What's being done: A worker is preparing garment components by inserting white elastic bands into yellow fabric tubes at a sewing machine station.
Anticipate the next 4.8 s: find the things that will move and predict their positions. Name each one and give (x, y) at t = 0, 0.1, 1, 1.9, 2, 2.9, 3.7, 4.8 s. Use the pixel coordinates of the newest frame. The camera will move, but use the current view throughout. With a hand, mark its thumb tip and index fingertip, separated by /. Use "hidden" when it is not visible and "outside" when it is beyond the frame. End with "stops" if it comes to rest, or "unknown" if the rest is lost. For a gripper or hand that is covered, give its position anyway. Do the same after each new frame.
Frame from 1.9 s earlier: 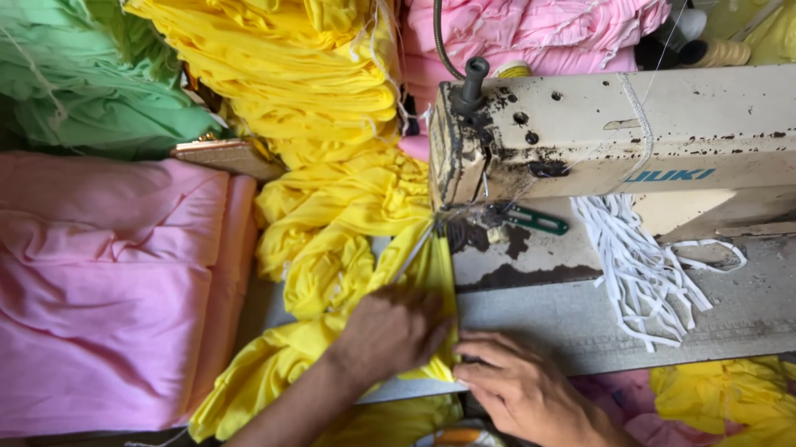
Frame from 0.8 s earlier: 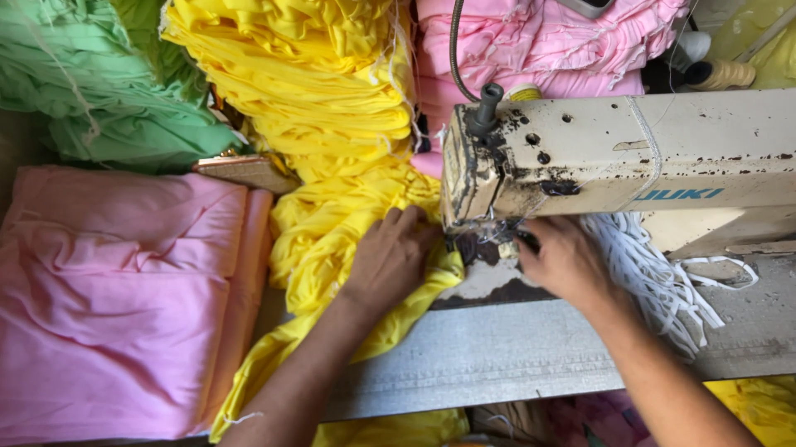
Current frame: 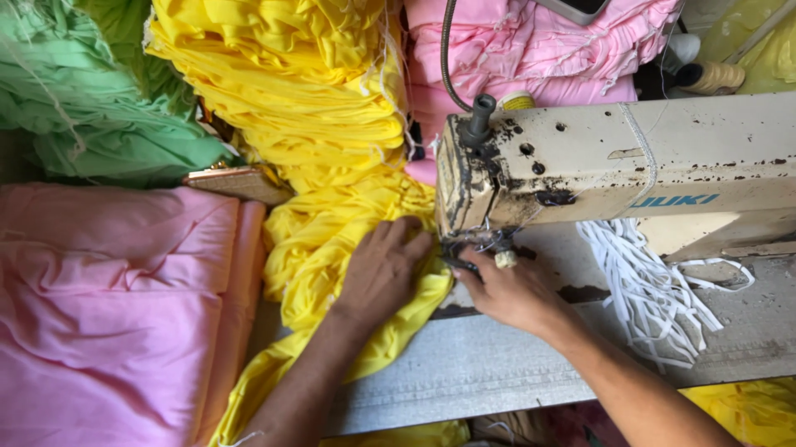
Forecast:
yellow fabric garment: (379, 325) (378, 324) (343, 344) (360, 354) (355, 345) (377, 294) (361, 351) (372, 353)
green thread snips: (464, 264) (511, 267) (561, 266) stops
white elastic band: (431, 273) (430, 268) hidden hidden (447, 379) (428, 296) (443, 295) hidden
left hand: (425, 255)/(421, 249) (391, 256)/(390, 221) (469, 332)/(457, 309) (476, 365)/(438, 365) (439, 346)/(450, 329) (409, 337)/(418, 312) (453, 362)/(447, 331) (488, 444)/(451, 436)
right hand: (465, 287)/(474, 273) (495, 280)/(505, 278) (440, 413)/(466, 409) (479, 405)/(470, 401) (474, 406)/(461, 397) (456, 324)/(445, 306) (487, 394)/(487, 397) (493, 412)/(477, 410)

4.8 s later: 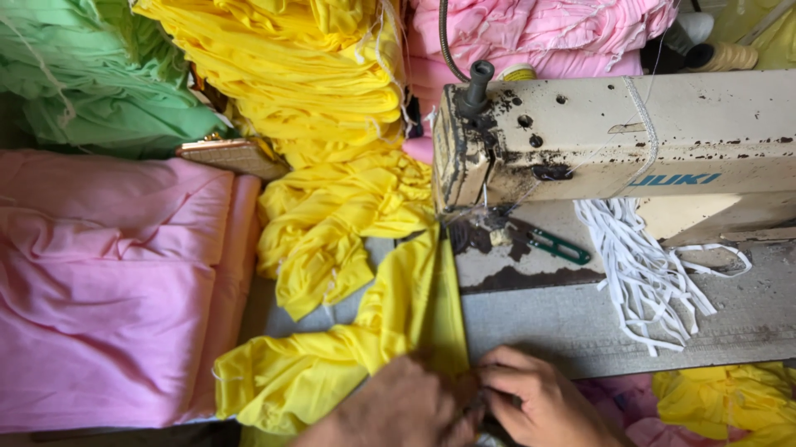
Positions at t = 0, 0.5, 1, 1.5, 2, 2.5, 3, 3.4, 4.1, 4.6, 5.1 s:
yellow fabric garment: (367, 329) (347, 293) (344, 289) (339, 332) (343, 306) (352, 281) (347, 318) (334, 302) (329, 288) stops
yellow fabric garment: hidden hidden hidden hidden hidden hidden hidden hidden hidden (426, 417) (415, 438)
white elastic band: hidden (439, 331) (444, 357) (449, 384) hidden hidden hidden hidden hidden hidden hidden
left hand: (479, 418)/(443, 411) (429, 301)/(458, 280) (409, 279)/(398, 283) (461, 330)/(419, 347) (442, 300)/(459, 278) (403, 324)/(401, 333) (439, 339)/(477, 311) (439, 309)/(462, 291) (376, 352)/(396, 333) (442, 411)/(414, 401) (409, 436)/(408, 429)
right hand: (485, 388)/(469, 385) (464, 357)/(455, 347) (455, 271)/(443, 262) (465, 406)/(458, 397) (463, 370)/(454, 363) (452, 282)/(434, 287) (471, 412)/(461, 403) (462, 369)/(452, 361) outside/(429, 429) (444, 427)/(443, 401) (415, 442)/(421, 425)

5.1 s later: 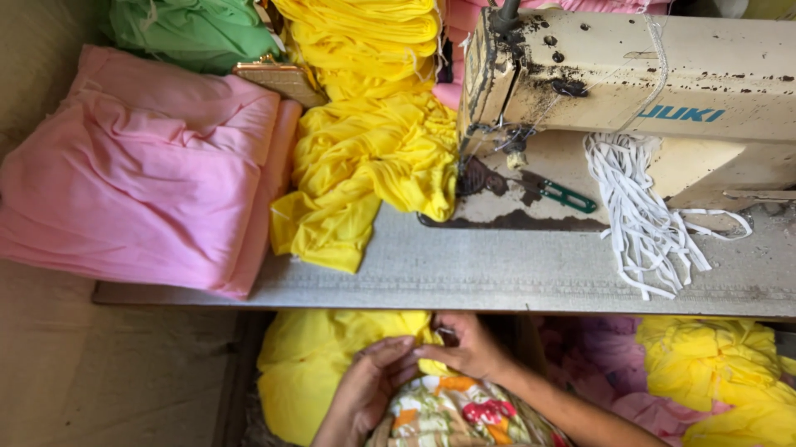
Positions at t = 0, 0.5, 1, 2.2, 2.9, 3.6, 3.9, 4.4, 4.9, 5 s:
yellow fabric garment: (417, 341) (383, 337) (494, 302) (475, 250) (453, 232) (453, 232) (453, 232) (453, 232) (459, 242) (461, 239)
white elastic band: hidden hidden hidden (492, 217) (408, 252) (433, 294) (441, 285) (438, 284) (456, 242) (458, 246)
left hand: (411, 344)/(410, 340) (389, 376)/(398, 378) (458, 226)/(470, 219) (476, 208)/(493, 175) (302, 269)/(288, 271) (434, 276)/(437, 242) (437, 269)/(448, 240) (445, 253)/(456, 235) (454, 186)/(457, 182) (455, 189)/(457, 186)
right hand: (416, 350)/(422, 338) (441, 425)/(432, 329) (507, 218)/(507, 217) (503, 230)/(491, 228) (542, 255)/(535, 237) (455, 287)/(447, 280) (445, 269)/(450, 262) (458, 255)/(454, 243) (471, 199)/(470, 201) (471, 201)/(470, 202)

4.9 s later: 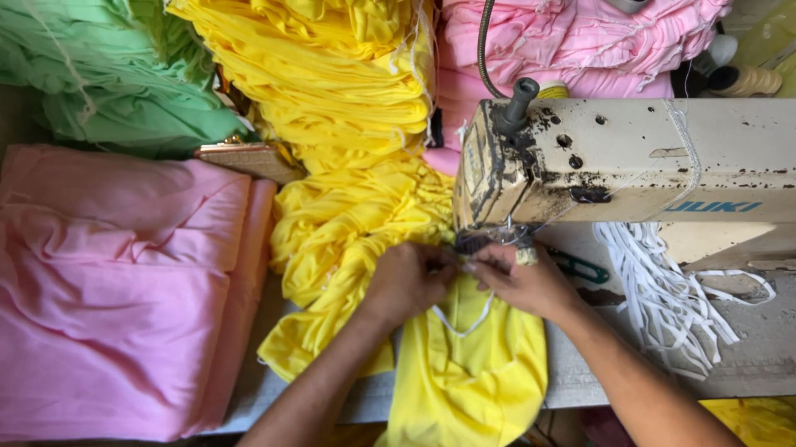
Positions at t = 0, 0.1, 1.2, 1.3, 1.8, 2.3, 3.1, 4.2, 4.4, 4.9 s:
yellow fabric garment: (470, 354) (473, 353) (463, 341) (464, 340) (478, 353) (486, 356) (424, 327) (444, 339) (416, 340) (388, 345)
green thread snips: (578, 267) (578, 267) (578, 267) (578, 267) (578, 267) (578, 267) (537, 257) (560, 248) stops
white elastic band: (461, 329) (464, 336) (461, 299) (462, 301) (492, 272) (492, 269) hidden (455, 260) (458, 257) (460, 273)
left hand: (455, 271)/(456, 262) (457, 275)/(458, 267) (442, 264)/(449, 257) (444, 262)/(451, 258) (468, 287)/(478, 255) (503, 290)/(477, 240) (458, 270)/(456, 257) (357, 400)/(391, 337) (330, 352)/(362, 321) (442, 352)/(451, 335)
right hand: (473, 275)/(472, 276) (473, 279)/(471, 279) (487, 260)/(463, 257) (490, 262)/(466, 259) (567, 275)/(570, 256) (790, 268)/(759, 260) (527, 261)/(533, 250) (481, 367)/(495, 378) (432, 430)/(447, 423) (490, 435)/(491, 436)

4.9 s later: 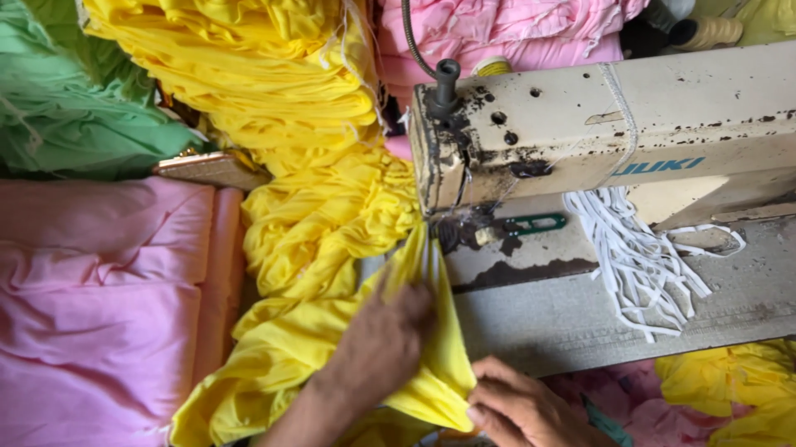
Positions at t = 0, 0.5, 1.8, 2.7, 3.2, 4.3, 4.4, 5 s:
yellow fabric garment: (354, 341) (360, 349) (362, 320) (351, 334) (334, 336) (339, 315) (328, 327) (342, 319)
white elastic band: (430, 261) (447, 305) hidden (448, 306) hidden hidden hidden (445, 292)
left hand: (420, 339)/(429, 322) (468, 433)/(473, 406) (384, 273)/(393, 260) (463, 431)/(480, 391) (454, 335)/(427, 332) (467, 397)/(464, 379) (476, 316)/(468, 300) (451, 386)/(457, 374)
right hand: (470, 415)/(472, 415) (475, 399)/(464, 342) (439, 263)/(426, 263) (472, 369)/(466, 355) (461, 379)/(452, 380) (442, 365)/(435, 334) (431, 407)/(469, 396) (482, 354)/(477, 367)

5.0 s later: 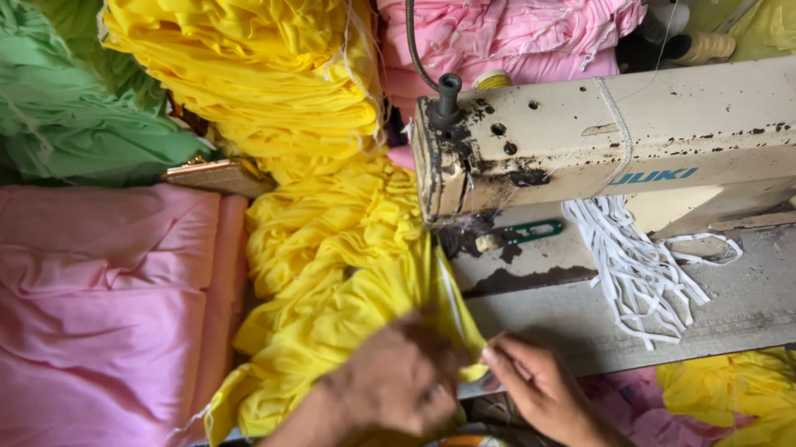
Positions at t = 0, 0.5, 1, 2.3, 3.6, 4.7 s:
yellow fabric garment: (348, 323) (357, 330) (339, 317) (336, 319) (333, 321) (327, 300)
white elastic band: (450, 298) (443, 316) (435, 332) hidden hidden hidden
left hand: (455, 391)/(461, 380) (473, 379)/(423, 403) (426, 287)/(443, 277) (435, 298)/(449, 283) (434, 313)/(448, 293) (426, 426)/(423, 417)
right hand: (486, 360)/(480, 374) (468, 400)/(467, 395) (461, 343)/(447, 337) (462, 374)/(452, 368) (459, 365)/(446, 359) (447, 415)/(438, 401)

